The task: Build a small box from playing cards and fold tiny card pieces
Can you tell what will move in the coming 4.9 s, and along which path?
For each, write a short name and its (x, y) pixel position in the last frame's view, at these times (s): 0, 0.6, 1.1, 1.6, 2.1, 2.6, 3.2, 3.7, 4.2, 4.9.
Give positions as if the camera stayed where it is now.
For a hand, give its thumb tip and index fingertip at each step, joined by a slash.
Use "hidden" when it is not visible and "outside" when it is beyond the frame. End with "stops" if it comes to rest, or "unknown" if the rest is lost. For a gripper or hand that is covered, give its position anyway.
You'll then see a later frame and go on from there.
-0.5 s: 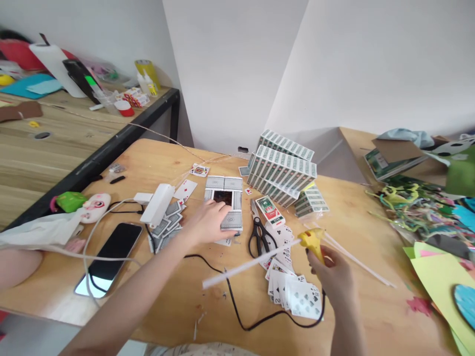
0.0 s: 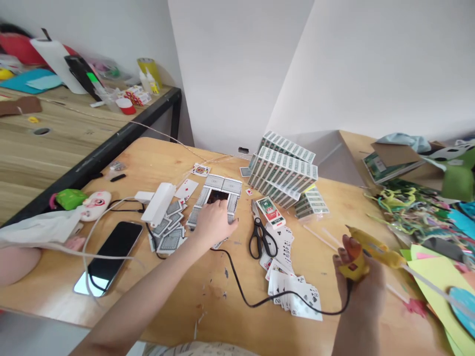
yellow hot glue gun: (365, 250) (269, 229) (263, 231) (262, 229) (263, 229) (263, 230) (263, 229) (265, 227) (265, 225) (267, 219)
left hand: (235, 220)/(227, 211) (229, 228)/(232, 208) (226, 228)/(231, 207) stops
right hand: (359, 253)/(354, 243) (261, 232)/(256, 242) (254, 232)/(251, 244) (254, 231)/(251, 244) (258, 230)/(253, 242) (254, 232)/(251, 246) (255, 230)/(252, 248) (256, 228)/(254, 247) (257, 226)/(254, 243) (259, 219)/(257, 236)

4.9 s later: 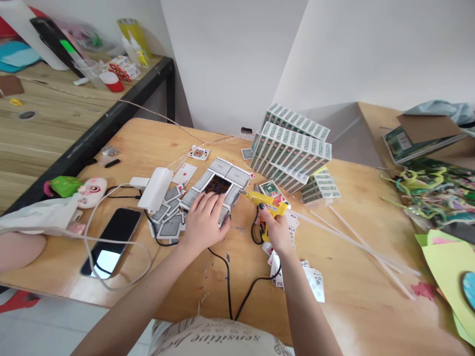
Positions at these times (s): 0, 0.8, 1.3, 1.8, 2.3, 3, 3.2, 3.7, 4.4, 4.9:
yellow hot glue gun: (270, 206) (269, 210) (302, 216) (302, 222) stops
left hand: (227, 217)/(227, 196) (226, 217)/(227, 196) (227, 217)/(227, 196) (227, 198)/(228, 188) (230, 187)/(228, 192) (230, 187)/(228, 193) (231, 187)/(228, 192) (231, 189)/(227, 190) stops
right hand: (261, 205)/(259, 223) (260, 211)/(257, 226) (301, 227)/(303, 219) (304, 231)/(300, 217) (235, 220)/(245, 195) (231, 222)/(239, 194) (231, 222)/(239, 194) (233, 222)/(240, 194) (230, 226)/(237, 196) (230, 225)/(238, 198)

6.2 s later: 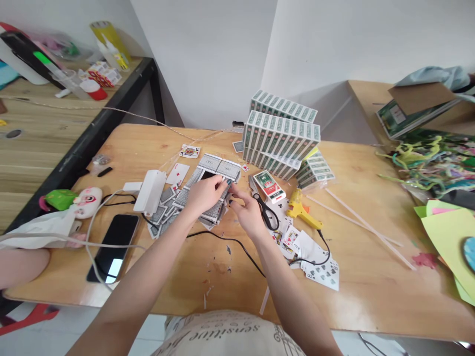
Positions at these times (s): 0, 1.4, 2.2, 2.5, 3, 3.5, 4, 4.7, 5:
right hand: (233, 203)/(229, 184) (232, 204)/(231, 183) (228, 206)/(228, 184) (228, 209)/(226, 187) (223, 214)/(222, 194) (225, 220)/(219, 198) (223, 223)/(219, 200) (223, 227)/(223, 200) (217, 227)/(218, 200)

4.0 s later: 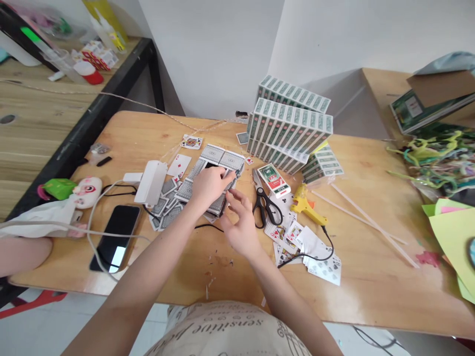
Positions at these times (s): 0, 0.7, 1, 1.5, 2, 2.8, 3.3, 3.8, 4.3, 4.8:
yellow hot glue gun: (304, 205) (304, 205) (304, 205) (304, 205) (304, 205) (309, 200) (322, 201) (316, 204) stops
right hand: (226, 217)/(222, 193) (226, 221)/(227, 193) (220, 220)/(221, 193) (231, 199)/(232, 176) (231, 213)/(224, 193) (311, 212)/(313, 200) (322, 217)/(318, 220) (320, 214)/(323, 211) (253, 189)/(255, 175) (228, 182)/(234, 182)

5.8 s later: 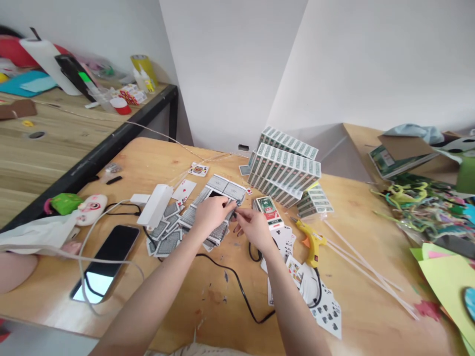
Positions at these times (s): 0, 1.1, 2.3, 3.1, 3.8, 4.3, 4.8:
right hand: (238, 216)/(231, 215) (238, 212)/(232, 215) (237, 214)/(233, 217) (236, 201)/(237, 210) (237, 212)/(236, 218) stops

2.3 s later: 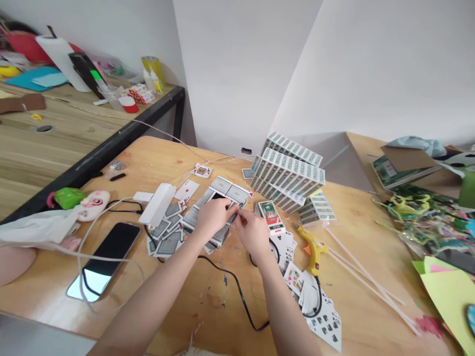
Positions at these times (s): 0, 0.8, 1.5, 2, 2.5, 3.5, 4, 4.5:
right hand: (240, 216)/(235, 220) (239, 204)/(239, 213) (240, 215)/(238, 221) (237, 216)/(234, 225) (240, 218)/(235, 214) (244, 218)/(237, 213) (240, 215)/(235, 216) (256, 226)/(257, 237)

